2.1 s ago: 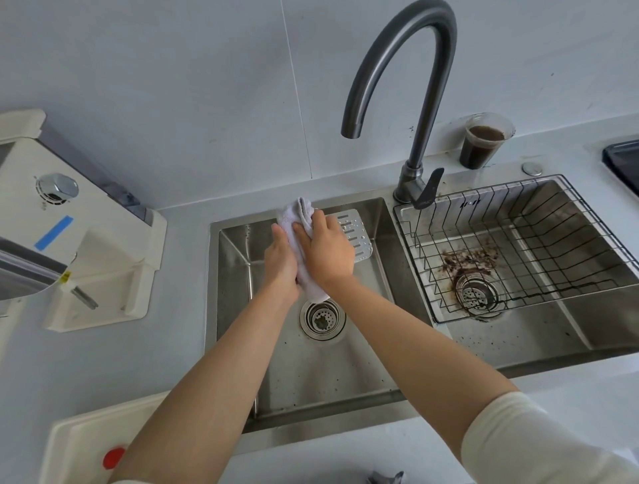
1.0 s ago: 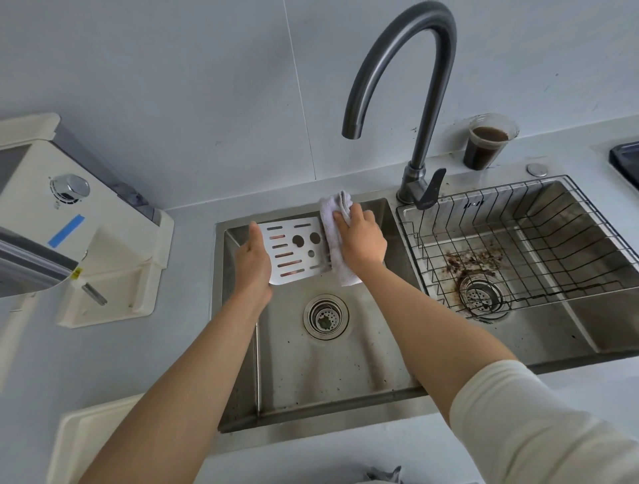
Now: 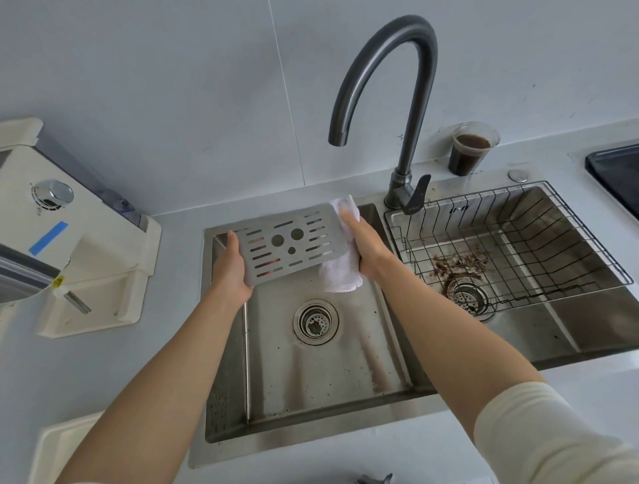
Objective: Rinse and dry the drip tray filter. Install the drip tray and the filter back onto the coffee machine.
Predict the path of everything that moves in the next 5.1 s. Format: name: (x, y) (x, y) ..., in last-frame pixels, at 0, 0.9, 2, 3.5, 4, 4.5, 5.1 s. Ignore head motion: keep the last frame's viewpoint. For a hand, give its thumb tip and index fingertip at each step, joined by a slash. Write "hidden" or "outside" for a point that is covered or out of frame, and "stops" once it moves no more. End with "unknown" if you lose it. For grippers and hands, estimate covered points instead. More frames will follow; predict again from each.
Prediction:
slotted metal drip tray filter: (290, 245) (303, 239) (303, 251) (325, 256) (319, 270) (281, 276) (149, 341)
white cloth: (341, 250) (323, 251) (315, 248) (444, 263) (439, 278) stops
left hand: (235, 231)/(258, 234) (310, 205)/(322, 218) (262, 233)/(294, 235) (276, 238)/(299, 240) (272, 254)/(291, 256) (247, 256)/(270, 259) (97, 327)/(157, 312)
right hand: (336, 206)/(324, 219) (310, 221)/(315, 226) (301, 222)/(322, 222) (440, 249)/(442, 240) (444, 270)/(451, 257) (282, 271)/(294, 256) (149, 338)/(128, 352)

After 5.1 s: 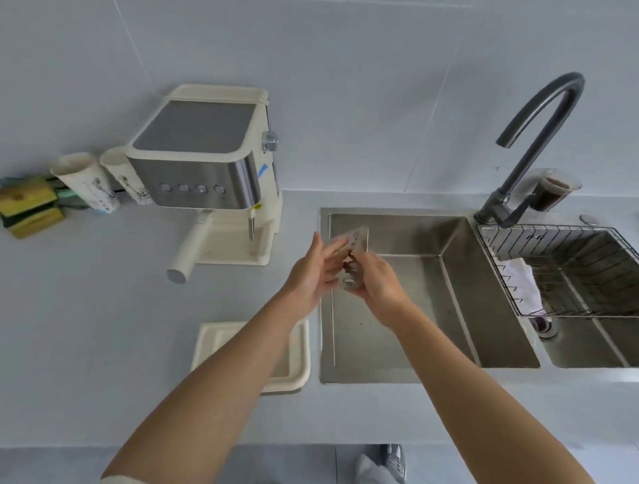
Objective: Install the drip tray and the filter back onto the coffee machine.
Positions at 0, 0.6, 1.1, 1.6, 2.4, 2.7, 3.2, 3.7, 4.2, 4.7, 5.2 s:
slotted metal drip tray filter: (349, 254) (272, 313) (251, 357) (249, 353) (258, 345) (257, 345) (259, 345) (251, 344) (218, 285) (225, 261) (233, 246)
cream drip tray with red float: (252, 356) (252, 356) (252, 356) (252, 356) (260, 349) (260, 350) (261, 349) (252, 348) (221, 290) (227, 266) (235, 252)
left hand: (319, 234)/(347, 239) (229, 306)/(222, 317) (213, 353)/(190, 367) (212, 345)/(191, 355) (218, 343)/(202, 349) (216, 343)/(200, 350) (243, 392)/(204, 349) (229, 396)/(208, 350) (191, 324)/(179, 284) (202, 290)/(192, 262) (209, 268)/(193, 236)
right hand: (352, 251)/(339, 257) (317, 295)/(297, 302) (292, 340)/(301, 361) (285, 340)/(303, 355) (292, 329)/(310, 343) (292, 326)/(314, 337) (280, 388)/(302, 322) (280, 377)/(291, 334) (239, 316)/(257, 280) (239, 287)/(258, 259) (247, 268)/(267, 239)

